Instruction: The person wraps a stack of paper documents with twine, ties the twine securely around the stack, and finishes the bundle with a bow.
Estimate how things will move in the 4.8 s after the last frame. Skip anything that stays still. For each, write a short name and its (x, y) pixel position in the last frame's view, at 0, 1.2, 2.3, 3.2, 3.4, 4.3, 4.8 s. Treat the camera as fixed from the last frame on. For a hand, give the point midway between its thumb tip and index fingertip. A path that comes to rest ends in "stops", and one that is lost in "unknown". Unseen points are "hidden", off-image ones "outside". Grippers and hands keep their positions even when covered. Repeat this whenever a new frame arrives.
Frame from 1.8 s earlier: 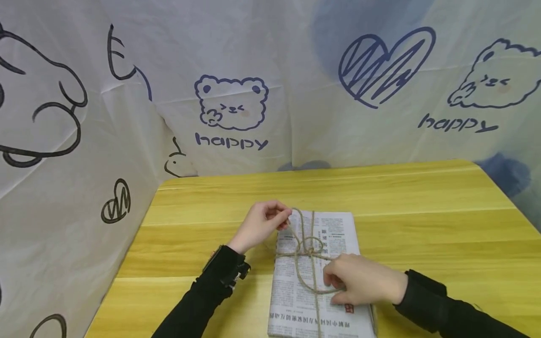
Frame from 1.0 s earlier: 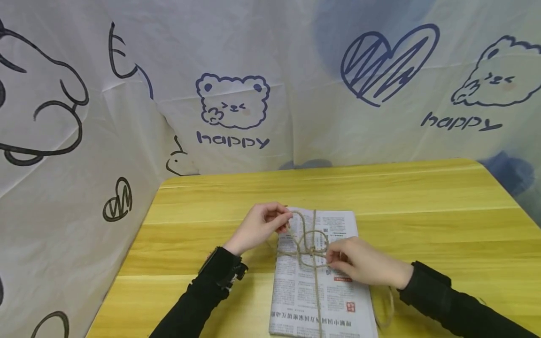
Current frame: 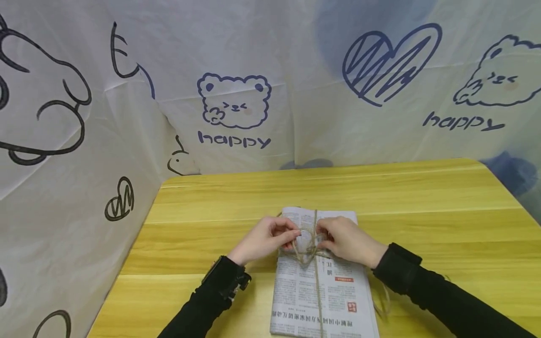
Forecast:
left hand: (296, 233) (295, 257) (317, 298) (326, 293) (326, 288) (325, 283) (305, 253)
right hand: (313, 239) (319, 229) (314, 221) (312, 219) stops

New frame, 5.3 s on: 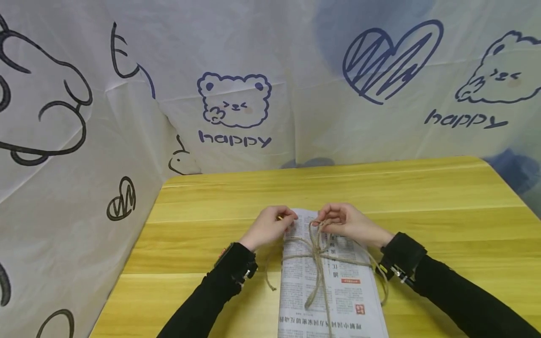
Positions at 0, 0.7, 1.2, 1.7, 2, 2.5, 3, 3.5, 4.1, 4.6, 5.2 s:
left hand: (292, 215) (310, 221) (309, 221) (309, 220) (308, 221) (309, 222) (302, 224) (290, 228) (274, 233) (291, 237) (299, 245)
right hand: (316, 222) (319, 221) (325, 220) (315, 275) (310, 292) (324, 295) (340, 267) (352, 264) (358, 255) (354, 252) (343, 251)

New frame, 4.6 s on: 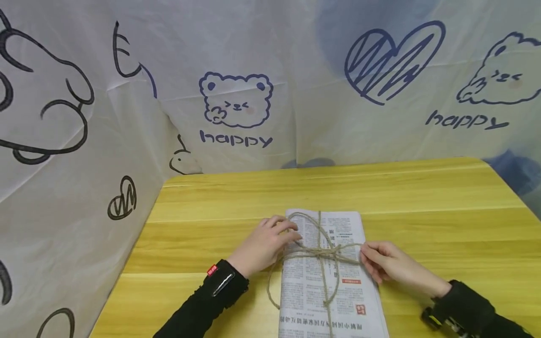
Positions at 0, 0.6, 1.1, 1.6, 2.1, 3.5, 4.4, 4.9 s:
left hand: (292, 237) (300, 245) (301, 246) (290, 244) (296, 245) (287, 250) (278, 248) (271, 249)
right hand: (355, 252) (344, 251) (334, 268) (357, 276) (340, 242) (358, 250) (363, 262) (366, 263)

